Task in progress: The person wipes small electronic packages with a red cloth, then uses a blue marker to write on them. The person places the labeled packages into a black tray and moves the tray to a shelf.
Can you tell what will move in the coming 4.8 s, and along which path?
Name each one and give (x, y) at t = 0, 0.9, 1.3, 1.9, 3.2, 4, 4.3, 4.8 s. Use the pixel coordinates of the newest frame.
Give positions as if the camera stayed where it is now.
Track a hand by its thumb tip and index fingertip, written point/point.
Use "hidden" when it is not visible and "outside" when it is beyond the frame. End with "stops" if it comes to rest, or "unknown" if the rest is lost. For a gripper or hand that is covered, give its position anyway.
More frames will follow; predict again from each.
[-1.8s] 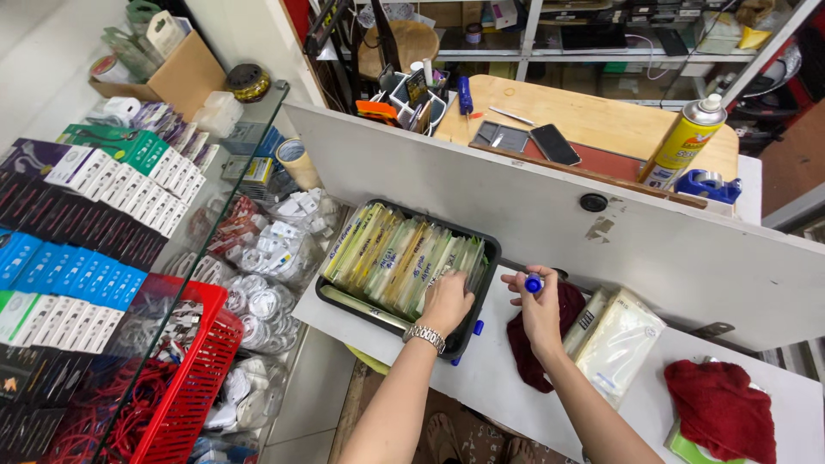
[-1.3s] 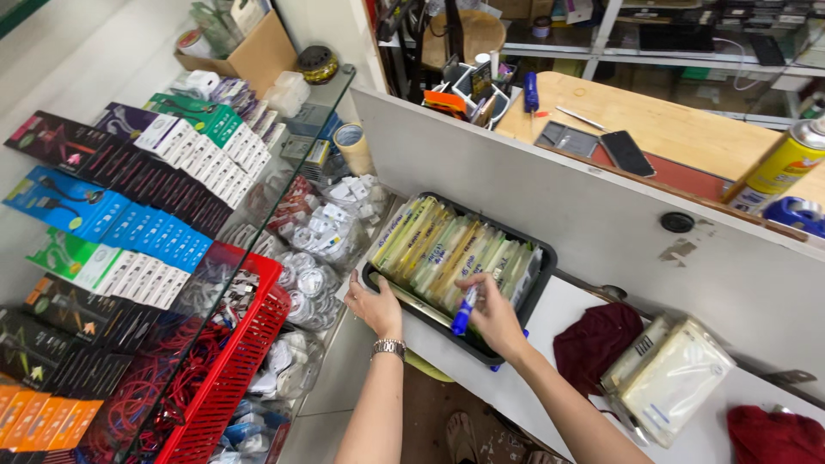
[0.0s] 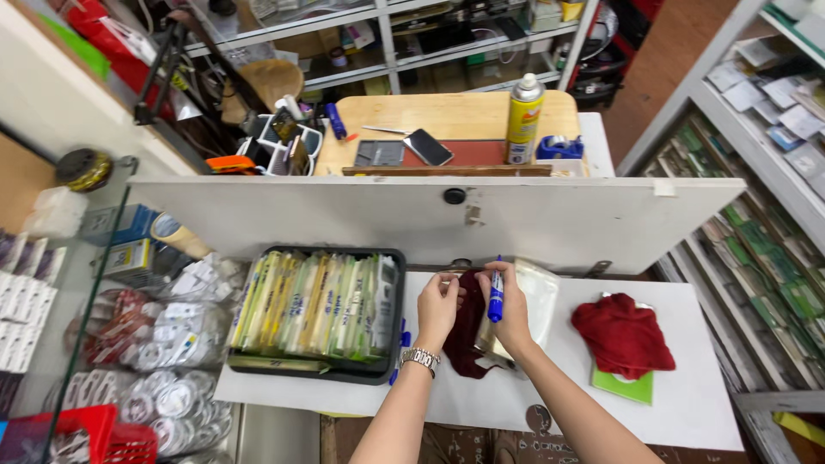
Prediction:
blue marker: (496, 294) (559, 297) (574, 295) (535, 267) (521, 266) (519, 265) (521, 264) (478, 269)
yellowish clear plastic package: (531, 303) (517, 276) (493, 266) (471, 278) (459, 279) (459, 280) (459, 282) (426, 299)
left hand: (456, 282)/(458, 284) (521, 306)/(513, 287) (484, 308)/(480, 279) (461, 316)/(460, 286) (451, 315)/(452, 286) (449, 314)/(450, 287) (449, 315)/(451, 289) (394, 338)/(401, 314)
right hand: (484, 280)/(492, 270) (534, 291)/(544, 278) (544, 272)/(535, 260) (497, 277)/(496, 272) (481, 273)/(488, 271) (482, 270)/(489, 268) (482, 268)/(489, 267) (445, 268)/(440, 248)

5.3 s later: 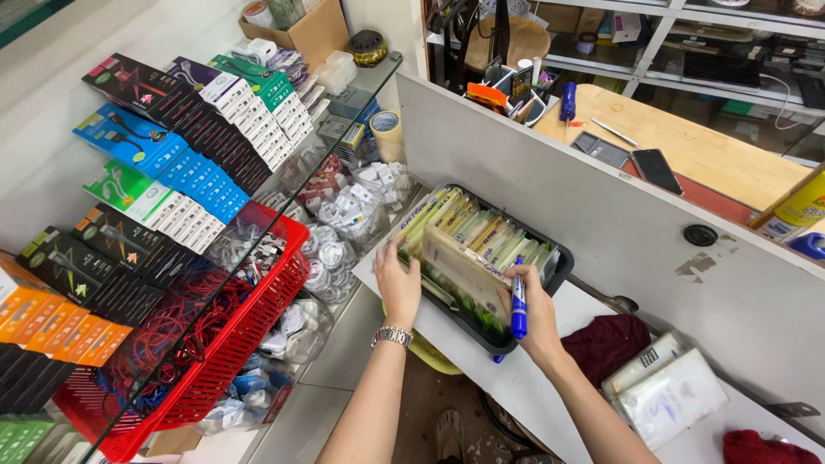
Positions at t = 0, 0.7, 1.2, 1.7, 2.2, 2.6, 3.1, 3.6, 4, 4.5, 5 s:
blue marker: (518, 303) (446, 295) (441, 296) (452, 293) (462, 287) (603, 323) (722, 429) (775, 443) outside (765, 391) (766, 391)
yellowish clear plastic package: (464, 275) (421, 270) (414, 267) (421, 275) (429, 280) stops
whitish clear plastic package: (673, 397) (673, 397) (673, 397) (673, 397) (673, 397) (673, 397) (691, 411) (764, 412) (766, 366) (741, 350) (739, 353)
left hand: (418, 259)/(409, 239) (421, 273)/(411, 276) (395, 256)/(389, 252) (394, 270)/(391, 236) (407, 267)/(396, 229) (569, 292)/(572, 279) (668, 398)/(655, 385) (735, 438)/(736, 414) (710, 378)/(725, 354) (682, 367)/(701, 341) (682, 366)/(697, 340)
right hand: (498, 291)/(510, 276) (452, 294)/(439, 268) (437, 288)/(431, 270) (448, 287)/(448, 273) (460, 280)/(460, 267) (593, 304)/(608, 295) (717, 434)/(746, 411) (756, 420)/(784, 413) outside/(823, 390) (714, 363)/(723, 359) (711, 365)/(719, 361)

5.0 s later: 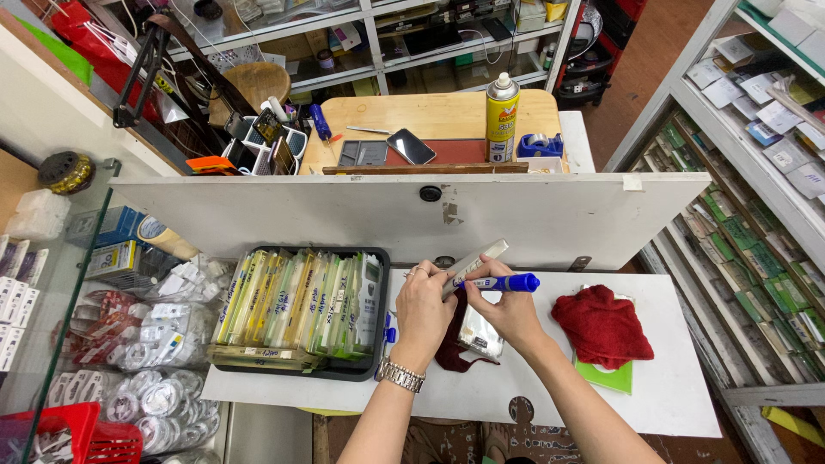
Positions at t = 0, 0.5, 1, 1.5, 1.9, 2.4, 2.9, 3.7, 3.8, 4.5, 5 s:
blue marker: (503, 282) (511, 281) (515, 279) (528, 272) (519, 272) (520, 268) (523, 256) (387, 300) (383, 297) (375, 297) (358, 299)
whitish clear plastic package: (474, 267) (478, 266) (479, 268) (476, 268) (473, 270) (467, 269) (421, 261) (371, 276) (368, 279) (366, 275) (360, 277)
left hand: (453, 299)/(451, 273) (456, 298)/(454, 275) (457, 301)/(456, 275) (453, 301)/(454, 274) (450, 301)/(451, 275) (446, 301)/(446, 274) (413, 290)/(405, 272) (368, 304)/(362, 288) (355, 304)/(343, 288) (362, 299)/(330, 277) (263, 271)/(239, 274)
right hand: (466, 287)/(470, 280) (473, 284)/(479, 277) (480, 278)/(485, 273) (485, 273)/(490, 270) (482, 272)/(487, 269) (481, 268)/(487, 264) (488, 245)/(487, 238) (365, 296)/(382, 283) (363, 294)/(383, 280) (362, 294)/(375, 281) (358, 299)/(363, 284)

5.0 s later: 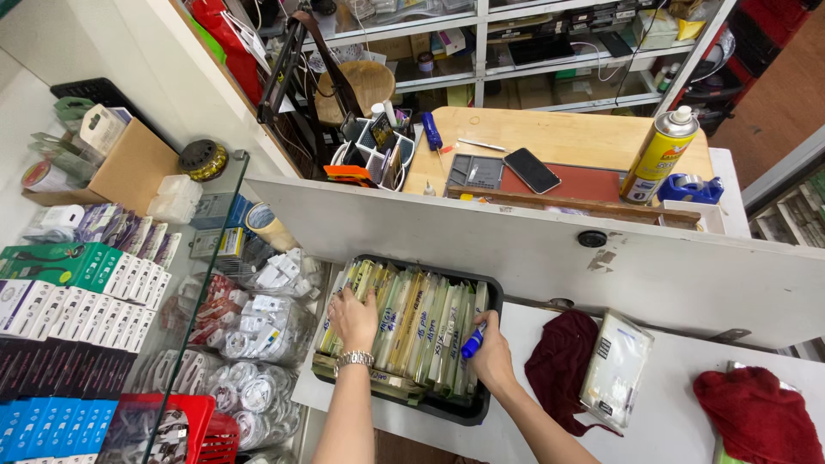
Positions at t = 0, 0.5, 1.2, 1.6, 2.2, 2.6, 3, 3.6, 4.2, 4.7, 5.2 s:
blue marker: (474, 340) (472, 346) (529, 335) (648, 383) (786, 363) (758, 345) (699, 369) (714, 370) (691, 369) (704, 366) (695, 364)
whitish clear plastic package: (477, 316) (474, 306) (488, 335) stops
clear package with black labeled back: (616, 369) (616, 369) (616, 369) (625, 375) (707, 356) (677, 355) (644, 355) (602, 327) (644, 353) (645, 359) (650, 359)
left hand: (372, 291)/(346, 290) (373, 308)/(340, 289) (499, 315)/(491, 301) (616, 392)/(590, 373) (679, 384)/(677, 367) (664, 377)/(652, 358) (616, 340)/(600, 301) (588, 359)/(580, 342) (617, 384)/(608, 373) (620, 388)/(613, 374) (624, 387)/(615, 375)
right hand: (475, 340)/(482, 325) (471, 336)/(473, 328) (522, 324)/(534, 316) (646, 387)/(655, 368) (759, 333)/(778, 332) (727, 324)/(745, 316) (678, 360)/(693, 345) (673, 352)/(656, 334) (644, 371)/(646, 363) (647, 365)/(649, 359) (650, 363)/(654, 356)

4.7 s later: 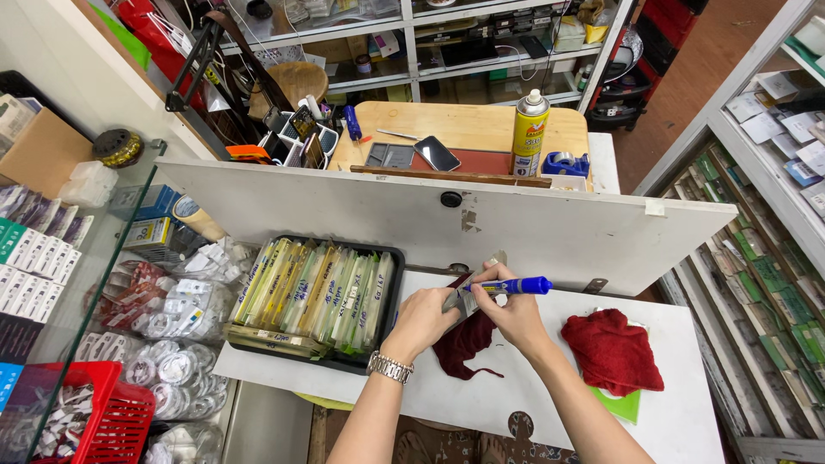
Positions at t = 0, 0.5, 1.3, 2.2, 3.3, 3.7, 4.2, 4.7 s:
blue marker: (513, 286) (508, 286) (520, 282) (525, 280) (574, 273) (539, 301) (513, 334) (484, 323)
clear package with black labeled back: (473, 286) (475, 285) (474, 288) (474, 291) (464, 300) (463, 317) stops
left hand: (455, 312)/(455, 304) (457, 311)/(455, 305) (457, 310)/(455, 306) (456, 312)/(456, 306) (459, 302)/(459, 289) (455, 318)/(442, 312) (417, 306)/(414, 297) (265, 282)/(233, 274)
right hand: (471, 289)/(475, 286) (475, 288)/(480, 284) (482, 282)/(486, 279) (486, 280)/(492, 277) (537, 262)/(537, 258) (520, 306)/(520, 319) (504, 342)/(528, 329) (356, 298)/(380, 287)

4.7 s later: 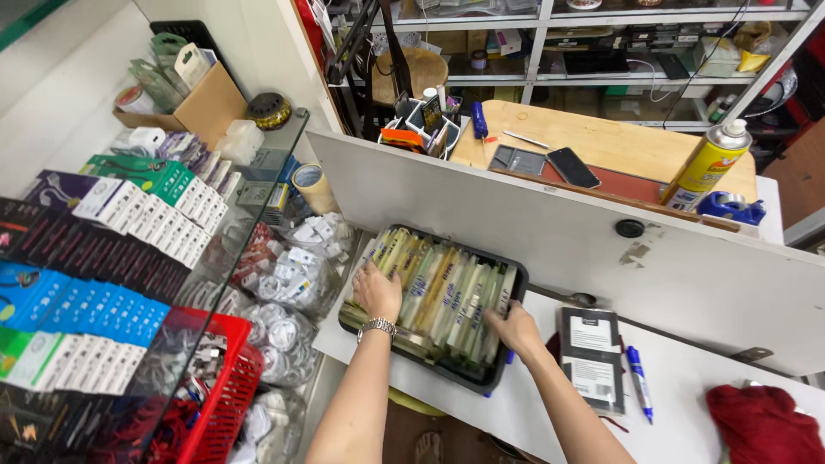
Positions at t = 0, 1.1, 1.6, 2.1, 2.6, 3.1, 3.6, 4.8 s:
clear package with black labeled back: (592, 358) (592, 358) (596, 361) (596, 364) (522, 307) (518, 319) (507, 318) (513, 327)
bright red cloth: (767, 425) (767, 425) (767, 425) (767, 425) (767, 425) (767, 425) (767, 425) (784, 435)
left hand: (397, 276)/(367, 260) (429, 264)/(418, 237) (508, 351)/(510, 325) (503, 352)/(513, 305) (497, 347)/(507, 306) (488, 326)/(506, 308) (500, 327)/(506, 306) (702, 415)/(685, 400)
right hand: (487, 313)/(507, 305) (484, 302)/(506, 308) (583, 350)/(620, 342) (609, 373)/(626, 369) (516, 329)/(538, 314) (522, 339)/(536, 324) (512, 337)/(520, 326) (761, 444)/outside

